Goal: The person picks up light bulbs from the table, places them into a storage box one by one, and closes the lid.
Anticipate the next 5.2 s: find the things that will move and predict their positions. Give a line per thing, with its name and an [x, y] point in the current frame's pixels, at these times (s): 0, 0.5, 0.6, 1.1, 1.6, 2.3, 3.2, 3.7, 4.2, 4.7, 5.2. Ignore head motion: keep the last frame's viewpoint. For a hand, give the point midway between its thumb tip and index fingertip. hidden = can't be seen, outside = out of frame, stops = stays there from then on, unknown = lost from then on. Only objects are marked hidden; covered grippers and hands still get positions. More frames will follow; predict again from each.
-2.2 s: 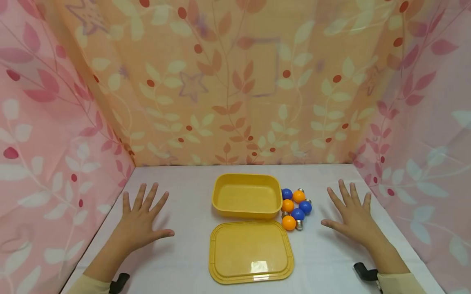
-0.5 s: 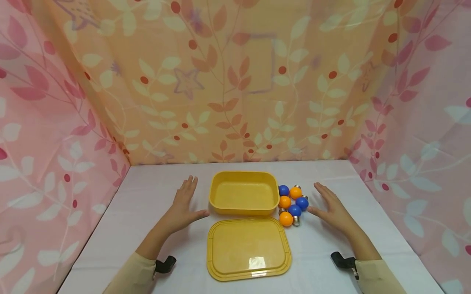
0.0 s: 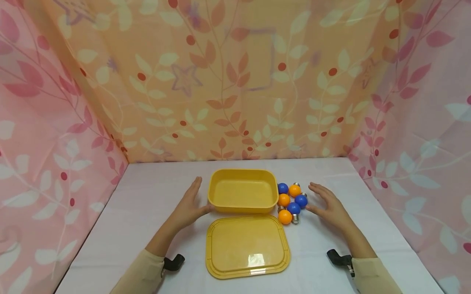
blue light bulb: [301, 200] [301, 200] [301, 200] [301, 200] [302, 203] [300, 194] [259, 174] [237, 176] [226, 181] [222, 185] [220, 185]
right hand: [307, 197] [304, 200] [303, 201] [302, 203] [302, 206] [300, 194] [258, 177] [235, 177] [223, 182] [224, 181] [245, 173]

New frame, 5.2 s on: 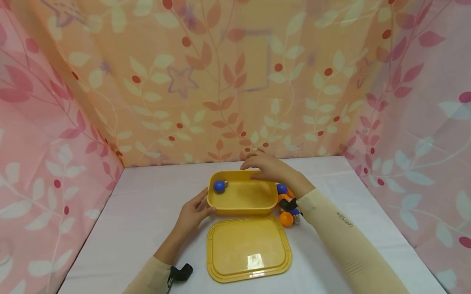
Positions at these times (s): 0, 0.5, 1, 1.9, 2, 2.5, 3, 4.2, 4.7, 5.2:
orange light bulb: [294, 191] [294, 191] [294, 191] [294, 191] [294, 191] [296, 186] [289, 178] [247, 175] [239, 179] [233, 188]
right hand: [244, 175] [273, 178] [291, 186] [295, 191] [294, 192] [297, 187] [289, 179] [245, 175] [237, 180] [236, 181]

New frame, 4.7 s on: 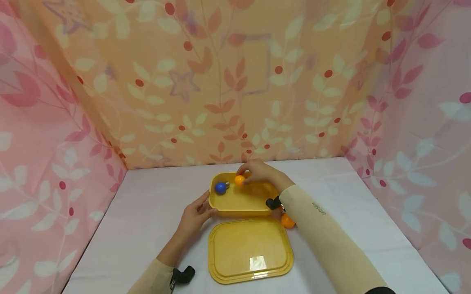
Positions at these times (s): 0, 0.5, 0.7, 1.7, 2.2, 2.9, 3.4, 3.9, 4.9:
orange light bulb: [240, 180] [235, 190] stops
blue light bulb: [295, 211] [295, 211] [295, 211] [295, 211] [295, 211] [295, 211] [295, 211] [296, 210] [295, 188]
right hand: [238, 182] [237, 182] [237, 181] [256, 186] [270, 194] [286, 194] [294, 201] [295, 209] [293, 188]

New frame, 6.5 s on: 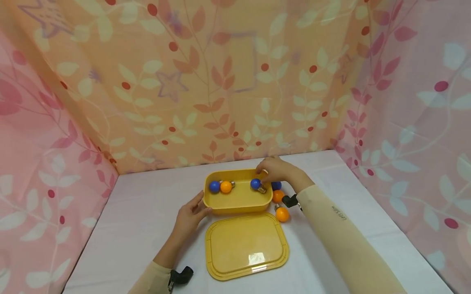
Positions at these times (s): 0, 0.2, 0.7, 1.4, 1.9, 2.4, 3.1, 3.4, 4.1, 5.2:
orange light bulb: [283, 215] [283, 215] [283, 215] [283, 215] [282, 213] [284, 210] [281, 196] [275, 188] [246, 175] [221, 195]
right hand: [258, 180] [259, 177] [278, 200] [282, 215] [281, 216] [285, 212] [283, 198] [276, 190] [246, 177] [221, 195]

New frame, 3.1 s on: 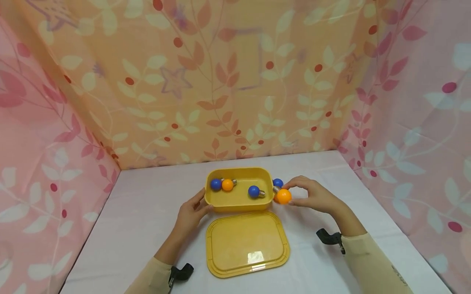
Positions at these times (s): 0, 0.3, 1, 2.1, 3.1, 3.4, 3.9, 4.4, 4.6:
orange light bulb: [283, 196] [277, 187] [249, 174] [222, 193] [221, 202] stops
right hand: [285, 198] [278, 190] [248, 176] [222, 193] [249, 187] [269, 187] [279, 190] [279, 194] [279, 196]

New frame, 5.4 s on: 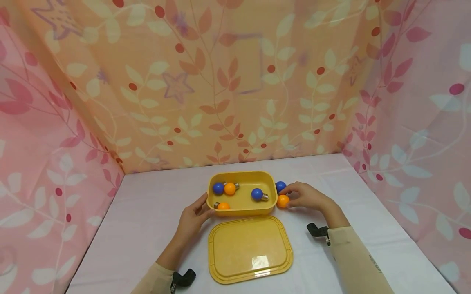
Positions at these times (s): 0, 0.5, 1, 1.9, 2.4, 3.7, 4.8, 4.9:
orange light bulb: [283, 201] [288, 194] [286, 177] [263, 177] [263, 183] stops
right hand: [283, 202] [288, 194] [287, 178] [262, 177] [262, 183] [277, 178] [282, 186] [282, 187]

